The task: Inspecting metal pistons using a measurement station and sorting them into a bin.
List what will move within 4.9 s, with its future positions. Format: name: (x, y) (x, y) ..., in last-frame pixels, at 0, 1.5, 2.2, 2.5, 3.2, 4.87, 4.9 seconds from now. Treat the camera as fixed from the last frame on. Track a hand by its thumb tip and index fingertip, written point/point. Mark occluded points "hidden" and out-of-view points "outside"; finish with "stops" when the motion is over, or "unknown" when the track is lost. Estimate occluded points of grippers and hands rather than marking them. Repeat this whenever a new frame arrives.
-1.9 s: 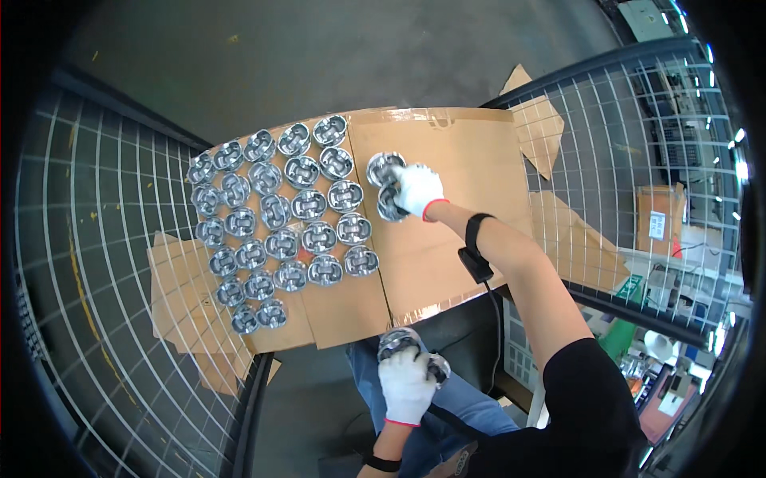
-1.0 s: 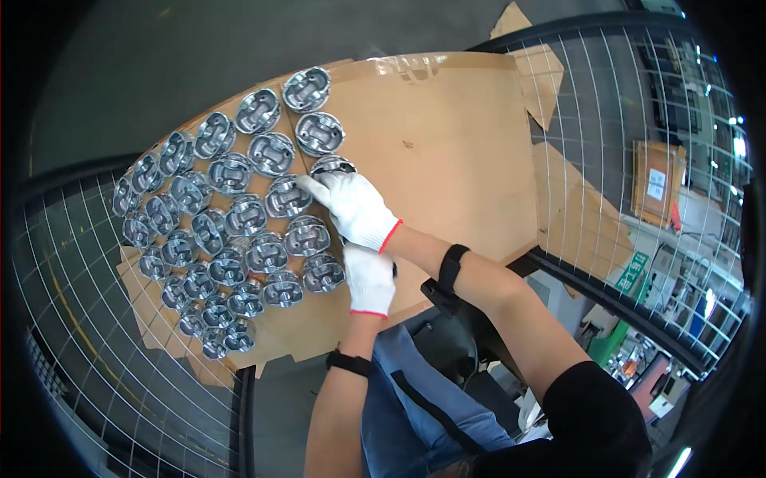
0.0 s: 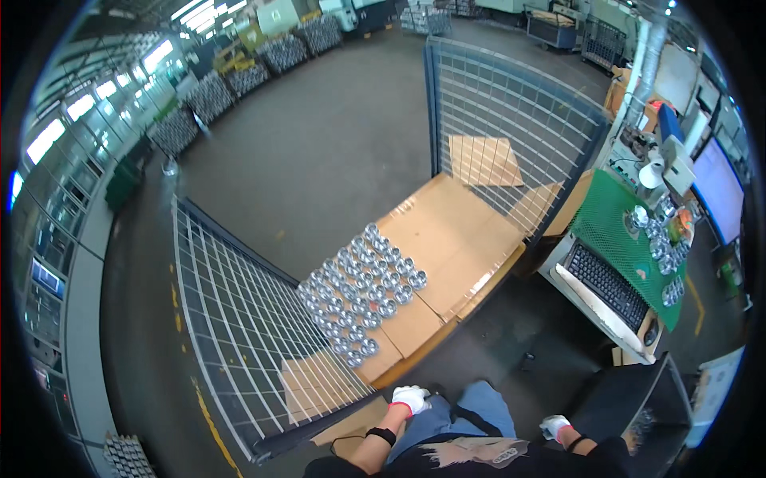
left hand: (430, 407)/(427, 395) (581, 387)/(587, 381) (593, 448)/(595, 449) (600, 447)/(602, 446) (671, 413)/(675, 412) (672, 383)/(682, 365) (672, 383)/(682, 365)
right hand: (538, 426)/(539, 428) outside outside outside outside outside outside

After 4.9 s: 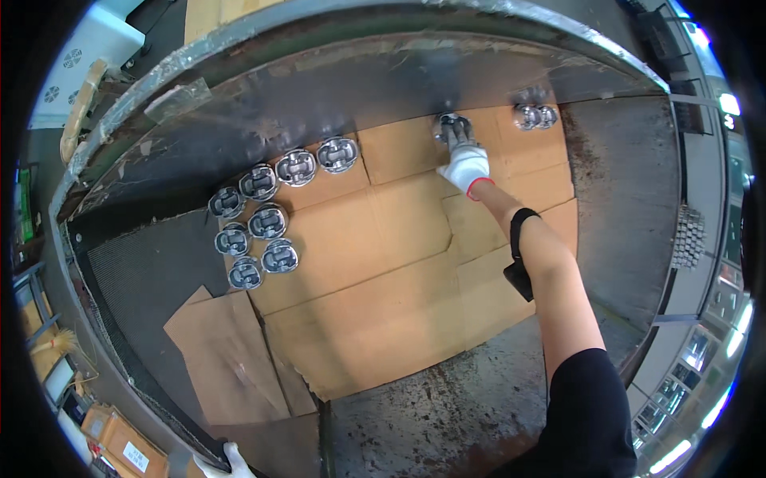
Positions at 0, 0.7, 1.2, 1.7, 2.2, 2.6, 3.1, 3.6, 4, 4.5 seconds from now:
silver metal piston: (455, 131) (314, 205) (310, 208) (307, 209) (390, 300) (504, 363) (513, 477) outside outside outside
silver metal piston: (296, 167) (296, 167) (296, 167) (294, 175) (369, 271) (489, 349) outside outside outside outside
silver metal piston: (337, 154) (337, 154) (335, 153) (338, 170) (406, 265) (521, 340) hidden hidden hidden outside
left hand: (230, 440)/(193, 446) (230, 443)/(193, 453) (229, 446)/(193, 451) (230, 448)/(192, 456) (232, 437)/(200, 436) (231, 433)/(201, 435) outside outside outside outside
right hand: (441, 169)/(448, 125) (313, 220)/(311, 210) (316, 192)/(301, 167) (310, 194)/(306, 183) (383, 277)/(383, 274) (500, 346)/(497, 334) (512, 468)/(494, 471) outside outside outside

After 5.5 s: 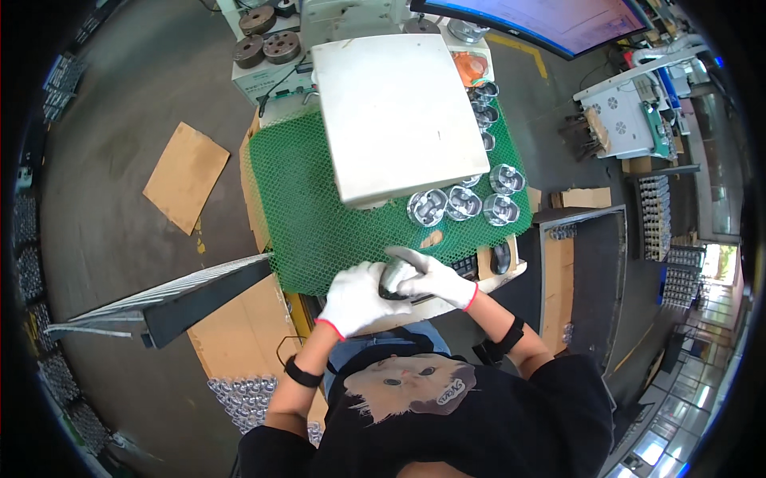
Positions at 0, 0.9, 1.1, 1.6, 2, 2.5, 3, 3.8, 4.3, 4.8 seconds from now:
silver metal piston: (396, 278) (357, 179) (364, 172) (354, 175) (363, 179) stops
silver metal piston: (427, 207) (427, 207) (427, 207) (427, 207) (427, 207) (427, 207) (427, 207) (427, 207) (428, 206) (306, 324)
silver metal piston: hidden (304, 331) (308, 336) (307, 350) (304, 335) (316, 324) (325, 329) (295, 158) stops
left hand: (401, 298)/(377, 260) (323, 333)/(294, 313) (326, 343)/(298, 324) (329, 353)/(292, 329) (329, 341)/(278, 310) (333, 337)/(269, 301) (322, 330)/(320, 304) (311, 330)/(305, 316) (352, 309)/(343, 281) (317, 356)/(307, 326)
right hand: (400, 287)/(391, 253) (357, 192)/(353, 162) (359, 179)/(359, 165) (345, 178)/(349, 164) (370, 249)/(376, 224) (386, 311)/(383, 294) (334, 336)/(321, 319) (337, 286)/(336, 280) (429, 230)/(425, 215) (325, 295)/(308, 307)

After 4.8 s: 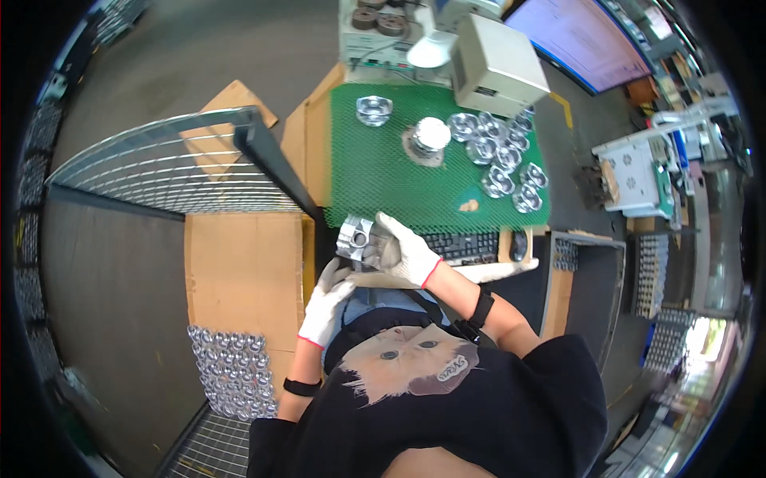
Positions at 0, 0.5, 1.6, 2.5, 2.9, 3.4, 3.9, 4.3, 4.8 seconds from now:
silver metal piston: (431, 136) (431, 136) (405, 145) (342, 273) (356, 244) (381, 232) (373, 234) (369, 139) (369, 137)
silver metal piston: (356, 238) (324, 235) hidden (415, 140) (433, 138) stops
left hand: (349, 283)/(339, 261) (343, 257)/(310, 225) (393, 174)/(374, 148) (353, 292)/(321, 265) (362, 272)/(328, 226) (384, 254)/(353, 200) (340, 250)/(362, 253) (319, 270)/(324, 266) (353, 241)/(352, 241)
right hand: (380, 217)/(358, 226) (364, 241)/(355, 209) (438, 182)/(445, 163) (411, 138)/(415, 128) (428, 184)/(443, 161) (421, 248)/(428, 225) (385, 229)/(380, 219) (374, 145)/(378, 144) (482, 195)/(485, 194)

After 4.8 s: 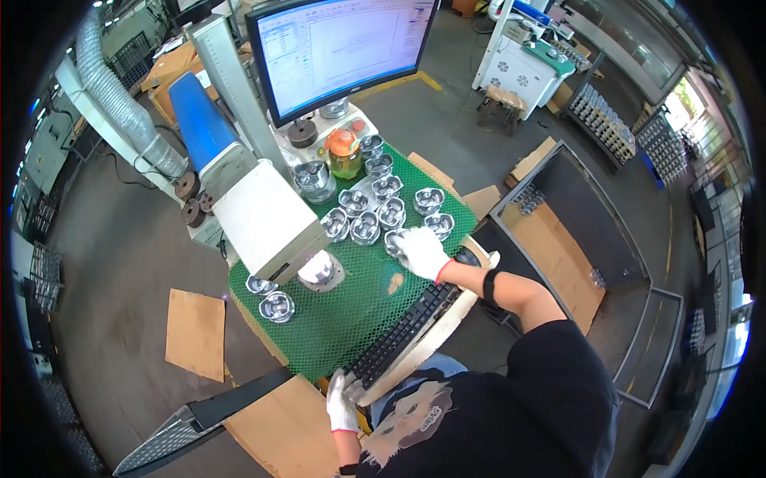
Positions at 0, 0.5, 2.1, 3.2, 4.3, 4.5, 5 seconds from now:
silver metal piston: (316, 269) (316, 269) hidden (345, 423) (367, 388) (352, 381) (293, 331)
silver metal piston: (399, 243) (425, 302) (405, 311) (309, 266) (315, 267) stops
left hand: (337, 377)/(339, 371) (337, 398)/(335, 391) (333, 274)/(315, 265) (368, 423)/(338, 418) (375, 385)/(360, 368) (334, 390)/(356, 380) (340, 390)/(347, 381)
right hand: (397, 259)/(400, 255) (418, 303)/(421, 299) (412, 288)/(400, 296) (313, 277)/(304, 263) (385, 384)/(364, 365) (361, 364)/(350, 356) (310, 331)/(313, 316)

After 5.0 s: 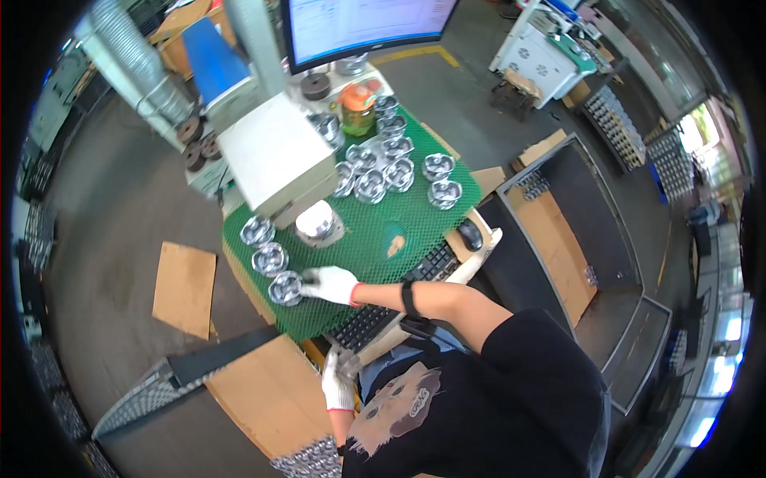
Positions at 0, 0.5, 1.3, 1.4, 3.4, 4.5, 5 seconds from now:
silver metal piston: (316, 221) (316, 221) (316, 221) (316, 221) (328, 394) (354, 367) (329, 283)
silver metal piston: (444, 194) (448, 205) (303, 344) (308, 346) (317, 225) (317, 217) (317, 217)
left hand: (328, 355)/(335, 346) (334, 317)/(336, 311) (324, 352)/(280, 340) (328, 354)/(283, 340) (319, 392)/(325, 385) (349, 354)/(349, 345) (313, 340)/(324, 333)
right hand: (304, 289)/(308, 275) (447, 219)/(444, 210) (319, 317)/(299, 322) (322, 316)/(300, 321) (318, 224)/(314, 214) (378, 360)/(358, 338) (338, 276)/(340, 271)

